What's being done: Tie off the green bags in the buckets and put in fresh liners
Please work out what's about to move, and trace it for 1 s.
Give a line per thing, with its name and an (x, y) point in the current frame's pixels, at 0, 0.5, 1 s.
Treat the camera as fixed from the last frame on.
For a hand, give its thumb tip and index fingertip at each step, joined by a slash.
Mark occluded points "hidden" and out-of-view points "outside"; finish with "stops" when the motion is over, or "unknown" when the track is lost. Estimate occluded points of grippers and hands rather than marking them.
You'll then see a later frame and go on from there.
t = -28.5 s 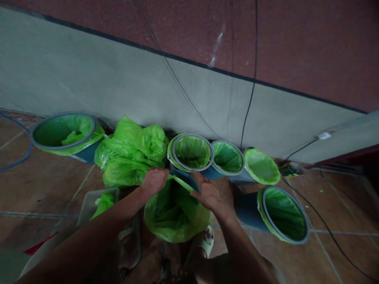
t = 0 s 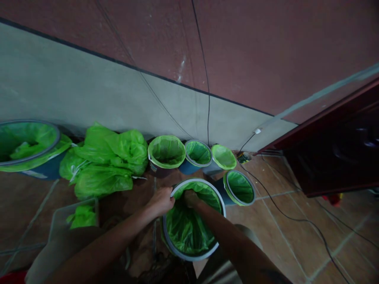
green plastic liner: (192, 222) (191, 213) (185, 214)
blue bucket: (193, 223) (191, 219) (186, 217)
gray bucket rim ring: (194, 219) (192, 215) (186, 213)
left hand: (172, 198)/(174, 197) (170, 195)/(172, 195) (166, 192)/(167, 192)

